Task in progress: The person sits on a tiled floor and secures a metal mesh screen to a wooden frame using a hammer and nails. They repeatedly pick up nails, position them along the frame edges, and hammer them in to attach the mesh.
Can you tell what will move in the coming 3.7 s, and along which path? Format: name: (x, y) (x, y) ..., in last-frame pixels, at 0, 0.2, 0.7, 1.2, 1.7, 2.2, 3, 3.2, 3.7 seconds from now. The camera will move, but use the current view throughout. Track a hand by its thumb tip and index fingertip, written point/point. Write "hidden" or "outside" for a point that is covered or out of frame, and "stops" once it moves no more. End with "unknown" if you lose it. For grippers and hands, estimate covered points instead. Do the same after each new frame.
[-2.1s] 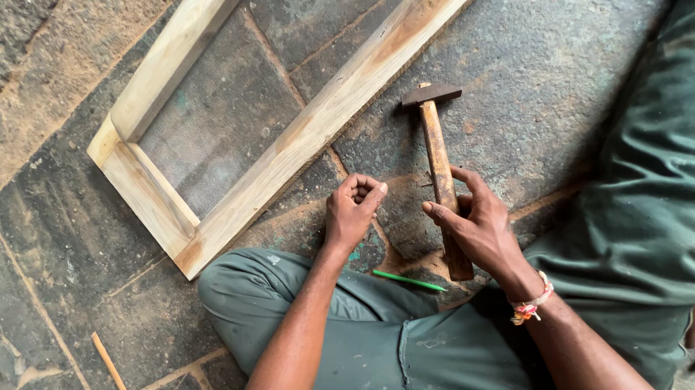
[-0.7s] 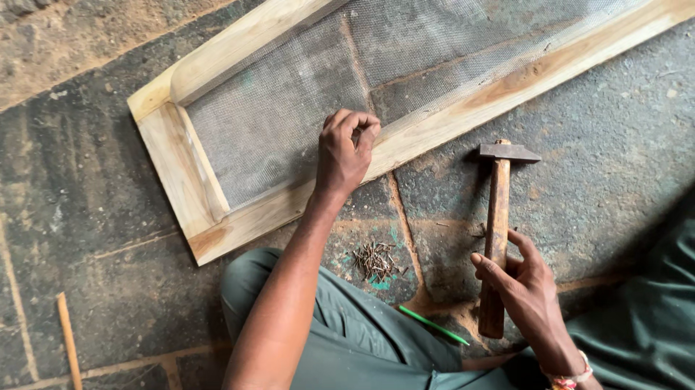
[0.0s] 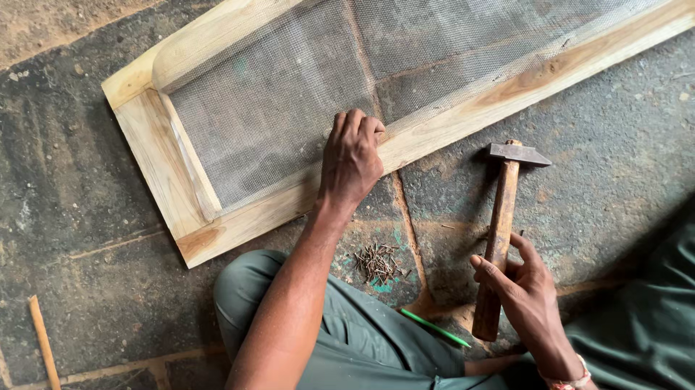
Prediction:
wooden-handled hammer: (503, 217) (503, 217) (512, 217) (455, 190) (437, 173) (444, 166) (476, 167) (454, 174) (439, 168)
left hand: (365, 132)/(374, 130) (367, 132)/(374, 131) (378, 133)/(379, 136) (378, 133)/(381, 141) (387, 133)/(383, 141) (368, 139)/(374, 120) (373, 141)/(372, 119) stops
right hand: (477, 263)/(498, 233) (480, 261)/(500, 234) (491, 263)/(514, 232) (451, 259)/(481, 210) (441, 236)/(457, 193) (443, 234)/(461, 192) (469, 223)/(490, 171) (457, 232)/(467, 180) (450, 228)/(455, 188)

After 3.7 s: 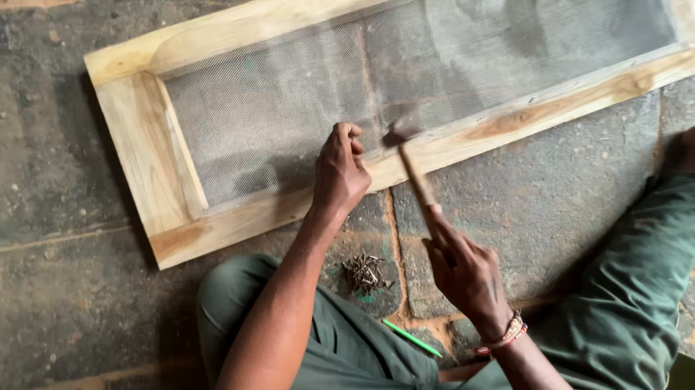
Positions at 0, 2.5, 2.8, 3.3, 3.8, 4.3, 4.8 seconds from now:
wooden-handled hammer: (421, 190) hidden (426, 227) (423, 231) (418, 236) (418, 236) (375, 210)
left hand: (357, 159)/(357, 135) (297, 152)/(295, 146) (323, 159)/(322, 149) (318, 165)/(318, 154) stops

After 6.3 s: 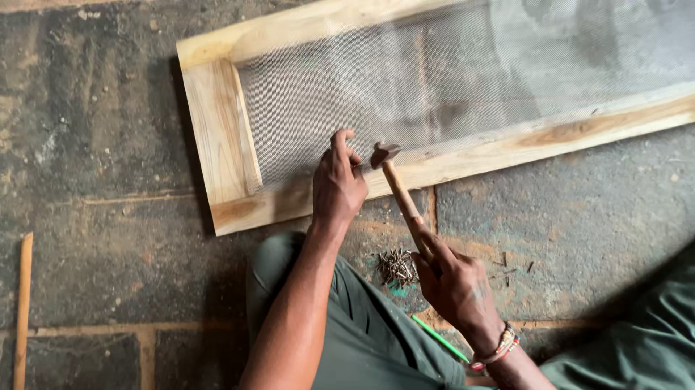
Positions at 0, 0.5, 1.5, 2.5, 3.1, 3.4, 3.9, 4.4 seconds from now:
wooden-handled hammer: (404, 203) (405, 202) (400, 203) (497, 256) (492, 262) (491, 262) (491, 263) (494, 271)
wooden frame with mesh screen: (428, 91) (428, 91) (428, 91) (442, 99) stops
small metal nail: hidden hidden hidden hidden hidden hidden (400, 189) (423, 142)
left hand: (354, 167)/(349, 135) (353, 167)/(348, 134) (350, 166)/(340, 135) (323, 136)/(291, 117) (366, 241)/(364, 246) (367, 243)/(366, 246) (390, 198)/(396, 191) (421, 138)/(423, 136)
right hand: (417, 255)/(424, 227) (416, 254)/(424, 222) (414, 251)/(415, 222) (480, 300)/(509, 264) (481, 297)/(501, 262) (480, 295)/(500, 261) (479, 295)/(498, 262) (481, 304)/(502, 273)

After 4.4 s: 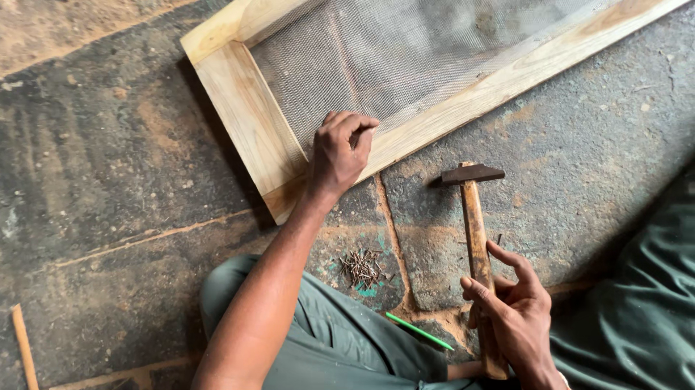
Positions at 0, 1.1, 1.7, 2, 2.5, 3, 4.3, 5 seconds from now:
wooden-handled hammer: (477, 245) (479, 249) (478, 249) (471, 226) (441, 192) (430, 182) (433, 174) (423, 176)
small metal nail: (375, 128) (374, 137) (377, 138) (383, 134) (388, 122) (388, 121) hidden hidden
left hand: (372, 124)/(374, 122) (368, 137)/(370, 138) (368, 137)/(374, 137) (371, 135)/(378, 135) (371, 134)/(386, 116) (370, 135)/(386, 116) (367, 130)/(366, 96) (359, 156)/(360, 115)
right hand: (468, 283)/(487, 245) (467, 289)/(492, 253) (465, 290)/(489, 251) (460, 279)/(484, 238) (439, 245)/(457, 203) (432, 237)/(444, 196) (436, 233)/(447, 198) (431, 227)/(441, 199)

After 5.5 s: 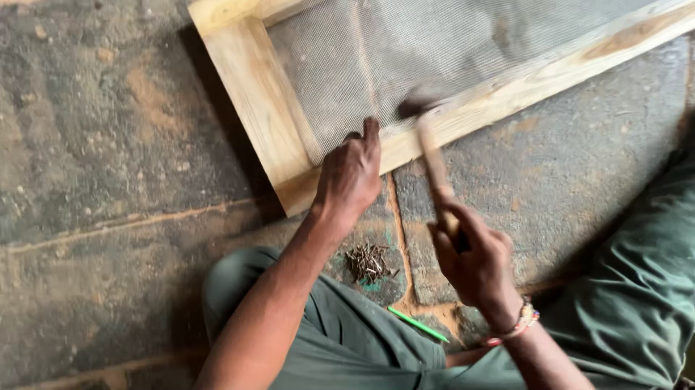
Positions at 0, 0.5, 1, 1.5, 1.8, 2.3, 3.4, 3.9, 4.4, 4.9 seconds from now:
wooden-handled hammer: (435, 171) (454, 169) (433, 175) (437, 194) (455, 247) (442, 240) (440, 242) (447, 242) (409, 198) (386, 190)
small metal nail: hidden hidden hidden hidden hidden hidden (370, 200) (318, 141) (329, 150) (318, 138)
left hand: (356, 158)/(364, 116) (364, 159)/(365, 116) (362, 149)/(361, 115) (363, 147)/(368, 132) (359, 215)/(361, 210) (347, 231)/(358, 226) (364, 208)/(368, 196) (313, 149)/(315, 137) (324, 149)/(328, 146) (312, 137)/(313, 133)
right hand: (432, 227)/(443, 196) (443, 225)/(455, 183) (434, 228)/(439, 202) (437, 249)/(449, 213) (450, 284)/(464, 246) (439, 276)/(451, 240) (436, 276)/(448, 241) (443, 278)/(454, 243) (417, 255)/(432, 216) (401, 239)/(401, 204)

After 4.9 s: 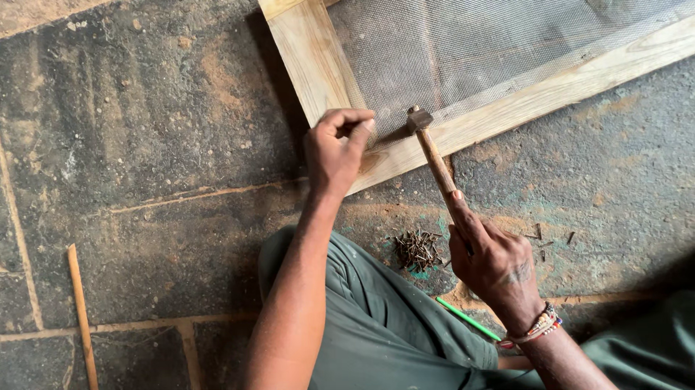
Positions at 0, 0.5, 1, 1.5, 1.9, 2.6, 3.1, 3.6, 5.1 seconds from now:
wooden-handled hammer: (441, 175) (440, 174) (438, 173) (438, 173) (431, 174) (428, 177) (430, 172) (430, 174) (424, 174)
small metal nail: (372, 119) (385, 139) (381, 139) (379, 138) (376, 138) (378, 138) (380, 136) (380, 139) hidden
left hand: (367, 119)/(368, 114) (379, 137)/(382, 139) (375, 139)/(376, 143) (373, 139)/(375, 143) (373, 139)/(373, 143) (370, 139)/(373, 139) (373, 136)/(375, 136) (372, 137)/(374, 141) (375, 136)/(363, 110)

